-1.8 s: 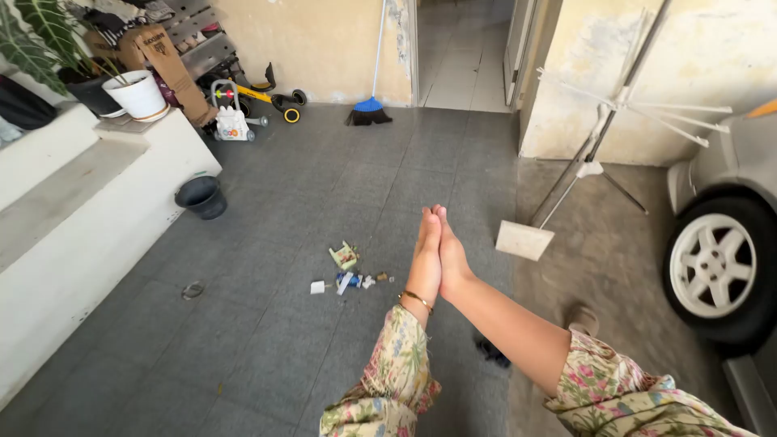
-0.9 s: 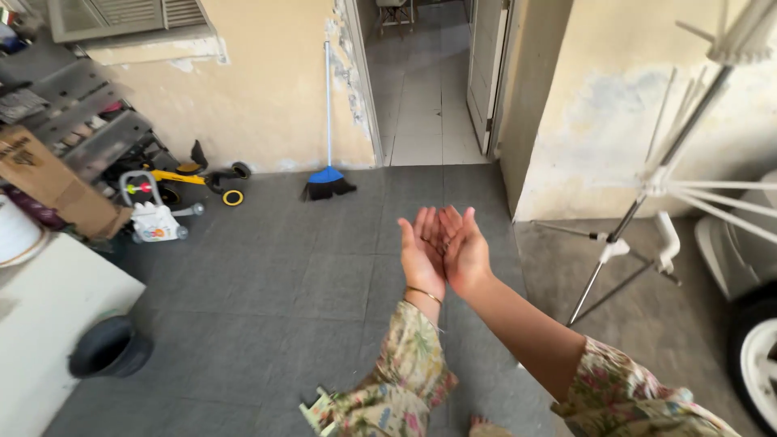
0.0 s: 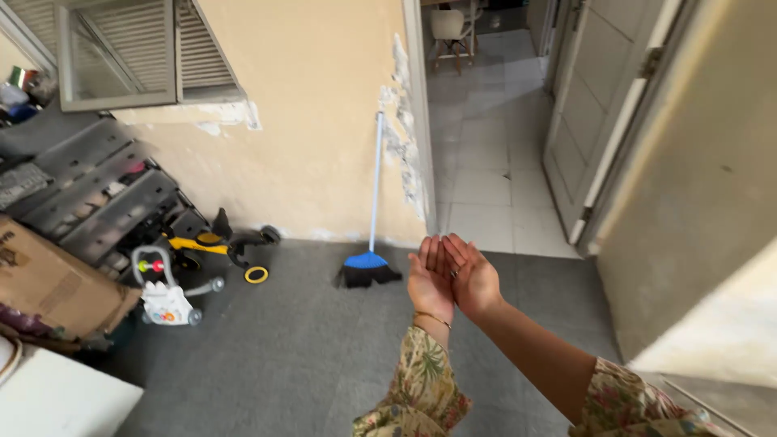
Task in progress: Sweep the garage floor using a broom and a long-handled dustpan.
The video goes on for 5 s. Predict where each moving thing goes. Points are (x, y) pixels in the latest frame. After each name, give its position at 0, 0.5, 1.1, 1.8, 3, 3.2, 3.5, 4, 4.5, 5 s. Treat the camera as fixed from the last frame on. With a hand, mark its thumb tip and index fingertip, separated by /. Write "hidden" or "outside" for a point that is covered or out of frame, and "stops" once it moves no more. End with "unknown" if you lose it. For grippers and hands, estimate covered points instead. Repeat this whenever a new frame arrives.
blue broom with black bristles: (374, 212) (374, 212) (385, 213) (383, 223) (359, 429) (358, 361) (408, 254) (459, 310) (422, 401) (477, 243)
left hand: (409, 256)/(431, 237) (377, 184)/(369, 172) (329, 200)/(333, 202) (299, 223)/(303, 225) (282, 397)/(284, 383) (297, 351)/(303, 334) (335, 282)/(338, 269) (370, 317)/(365, 316) (413, 377)/(404, 363) (433, 311)/(425, 305)
right hand: (475, 244)/(450, 238) (392, 177)/(390, 166) (388, 150)/(379, 150) (397, 185)/(399, 181) (359, 371)/(362, 366) (376, 299)/(374, 297) (433, 216)/(428, 217) (489, 265)/(479, 270) (464, 323)/(460, 328) (518, 214)/(520, 212)

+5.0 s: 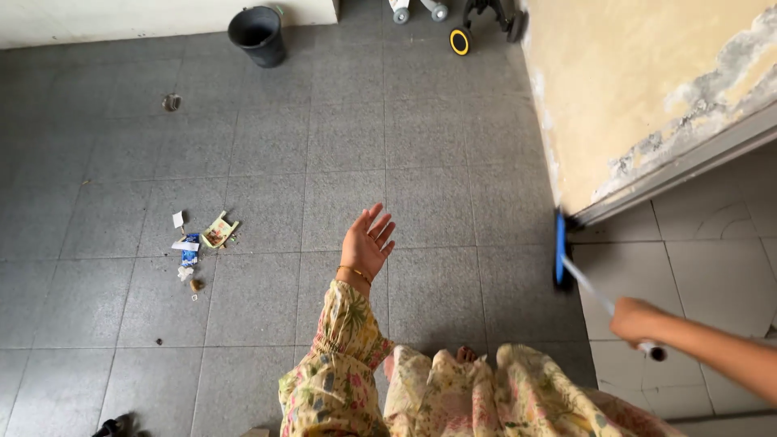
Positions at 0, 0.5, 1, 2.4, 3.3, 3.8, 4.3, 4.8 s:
blue broom with black bristles: (588, 285) (368, 293) (337, 281) (382, 385) (273, 297) (293, 297) (166, 419) outside
left hand: (365, 214)/(381, 207) (244, 285)/(263, 272) (142, 364)/(166, 343) outside outside outside outside outside
right hand: (619, 334)/(627, 337) (397, 315)/(405, 318) (383, 301)/(384, 298) (384, 358)/(387, 349) (291, 268)/(291, 269) (303, 269)/(304, 269) (188, 373)/(195, 373) (203, 411)/(212, 412)

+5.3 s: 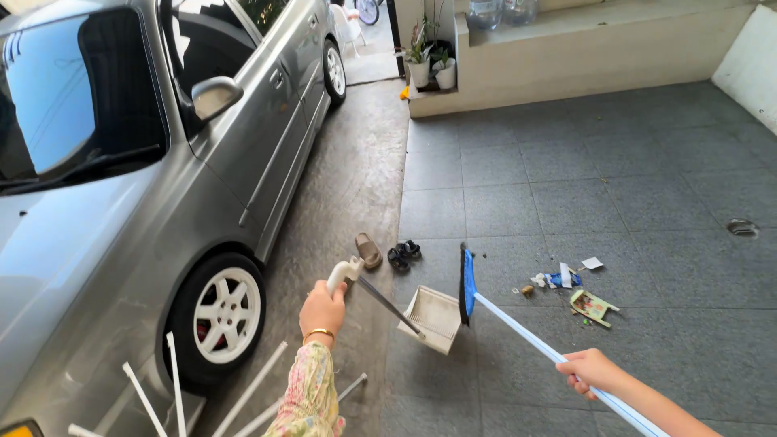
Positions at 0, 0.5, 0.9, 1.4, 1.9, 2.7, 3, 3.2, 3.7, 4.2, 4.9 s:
blue broom with black bristles: (534, 341) (577, 385) outside outside (573, 341) (622, 350) (621, 308) (655, 315) (673, 363) (685, 341) (647, 300)
beige long-handled dustpan: (429, 320) (448, 361) (385, 324) (357, 308) (411, 314) (464, 274) (487, 257) (502, 254) (516, 257) (520, 258) (512, 258)
left hand: (345, 286)/(333, 294) (402, 340)/(400, 356) (379, 399)/(375, 408) (299, 400)/(314, 407) (353, 364)/(365, 371) (434, 284)/(440, 297) (445, 225)/(446, 238) (447, 200)/(447, 212) (492, 180)/(474, 189) (494, 182)/(475, 193) (491, 176)/(473, 189)
right hand: (558, 368)/(552, 365) (607, 399)/(612, 411) outside outside (609, 377)/(608, 374) (661, 387)/(656, 385) (643, 330)/(633, 326) (672, 343)/(664, 337) (679, 386)/(683, 391) (699, 373)/(693, 375) (651, 321)/(651, 329)

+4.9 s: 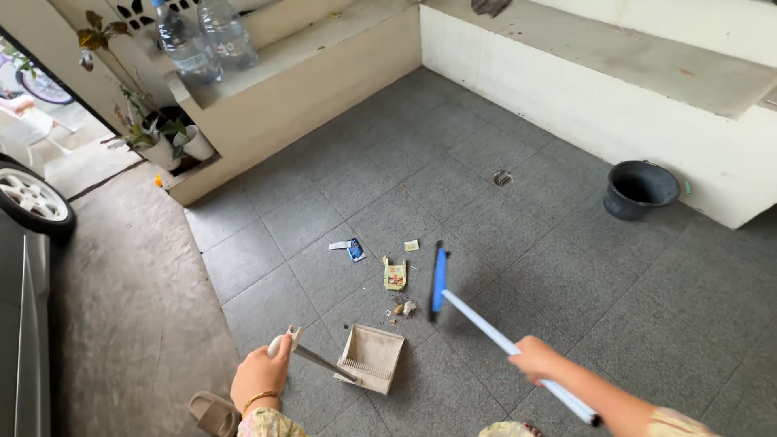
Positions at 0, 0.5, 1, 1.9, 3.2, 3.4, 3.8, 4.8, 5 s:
blue broom with black bristles: (495, 335) (493, 351) (535, 261) (446, 258) (376, 232) (376, 238) (402, 264) (400, 301) (409, 328)
beige long-handled dustpan: (369, 358) (370, 341) (386, 302) (364, 303) (332, 346) (333, 351) (343, 370) (341, 406) (340, 406)
green snack wrapper: (395, 274) (395, 274) (395, 274) (395, 274) (395, 274) (395, 274) (395, 274) (355, 331) (346, 368)
blue wrapper: (356, 250) (356, 250) (356, 250) (356, 250) (356, 250) (343, 261) hidden hidden hidden
white paper strip: (340, 245) (340, 245) (340, 245) (340, 245) (340, 245) (339, 267) (336, 324) (332, 329) (318, 356)
small brown scrap: (398, 310) (398, 310) (398, 310) (398, 310) (398, 310) (398, 310) (393, 317) (381, 337) hidden
left hand: (286, 337)/(276, 357) (279, 333)/(266, 353) (299, 315)/(289, 338) (292, 363)/(280, 391) (277, 383)/(272, 413) (275, 379)/(271, 408) (269, 372)/(265, 403) (261, 402)/(253, 433) (259, 392)/(252, 421)
right hand: (511, 358)/(514, 363) (498, 367)/(508, 378) (559, 276)/(557, 275) (477, 257)/(470, 260) (404, 241)/(403, 240) (408, 240)/(408, 240) (449, 236)/(444, 236) (437, 296)/(434, 294) (444, 315)/(440, 315)

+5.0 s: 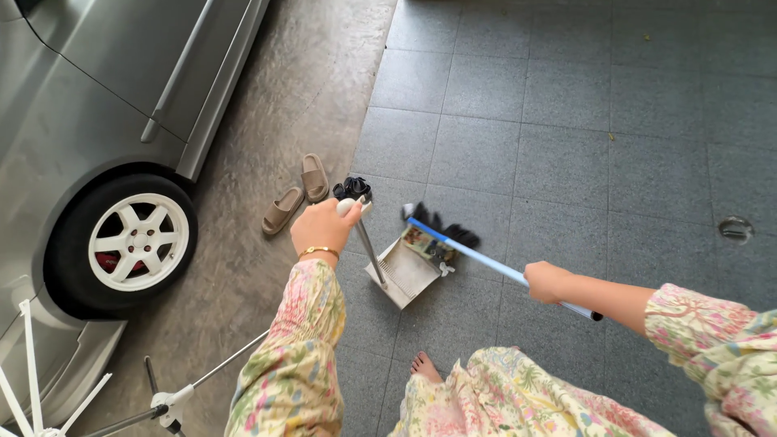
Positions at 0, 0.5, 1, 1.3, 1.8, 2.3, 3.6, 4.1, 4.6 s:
blue broom with black bristles: (498, 267) (511, 286) (514, 304) (494, 249) (448, 265) (426, 275) (426, 278) (427, 312) (468, 296)
beige long-handled dustpan: (402, 271) (402, 275) (381, 291) (371, 302) (341, 319) (336, 313) (322, 332) (327, 339) (310, 352)
green snack wrapper: (421, 243) (408, 275) (384, 290) (379, 298) (350, 319) (353, 309) (334, 327) (341, 335) (321, 347)
blue wrapper: hidden hidden (406, 250) (406, 250) (391, 249) (342, 291) (329, 310) (334, 323) (323, 334)
white paper strip: (408, 211) (386, 232) (356, 260) (356, 260) (356, 260) hidden hidden hidden hidden
crumpled white paper scrap: (446, 269) (446, 269) (429, 272) (389, 259) (389, 259) hidden hidden hidden hidden
left hand: (359, 204)/(339, 218) (339, 231)/(320, 244) (318, 261)/(299, 272) (285, 288)/(271, 305) (249, 297)/(239, 314) (242, 302)/(237, 322) (228, 332)/(222, 360) (226, 343)/(219, 369) (209, 381)/(196, 392)
right hand: (540, 290)/(534, 286) (567, 329)/(556, 309) (542, 328)/(540, 331) (523, 276)/(526, 272) (488, 298)/(486, 291) (483, 296)/(473, 283) (469, 300)/(465, 297) (501, 329)/(485, 313) (512, 330)/(515, 324)

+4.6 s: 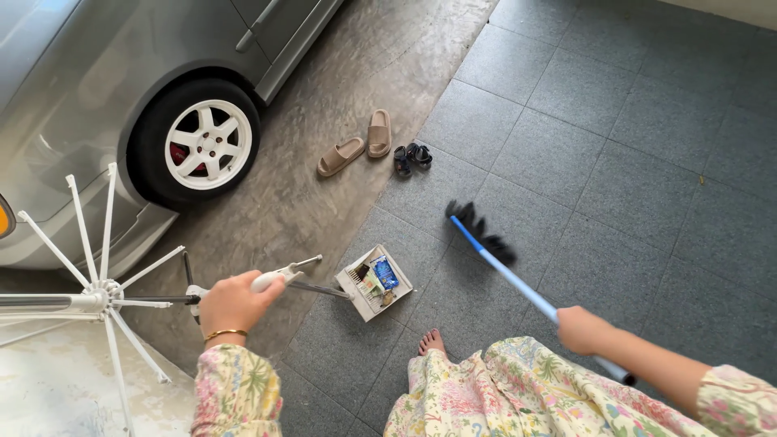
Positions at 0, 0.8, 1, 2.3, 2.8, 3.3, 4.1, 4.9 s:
blue broom with black bristles: (522, 286) (549, 306) (592, 313) (385, 365) (528, 338) (550, 285) (501, 366) (491, 385)
beige long-handled dustpan: (373, 284) (390, 335) (389, 366) outside outside (396, 419) (396, 426) outside
green snack wrapper: (371, 286) (388, 337) (388, 370) outside outside (395, 421) (395, 428) outside
blue wrapper: (385, 273) (400, 320) (398, 343) outside outside (403, 395) (403, 404) (394, 418)
left hand: (280, 278)/(263, 284) (327, 314)/(306, 317) (270, 381)/(249, 386) outside outside (294, 430)/outside (306, 410)/(291, 424) outside
right hand: (560, 331)/(564, 327) (596, 357)/(592, 345) (628, 356)/(625, 351) (423, 374)/(428, 377) (572, 364)/(565, 357) (579, 333)/(588, 321) (570, 415)/(556, 387) (558, 433)/(539, 402)

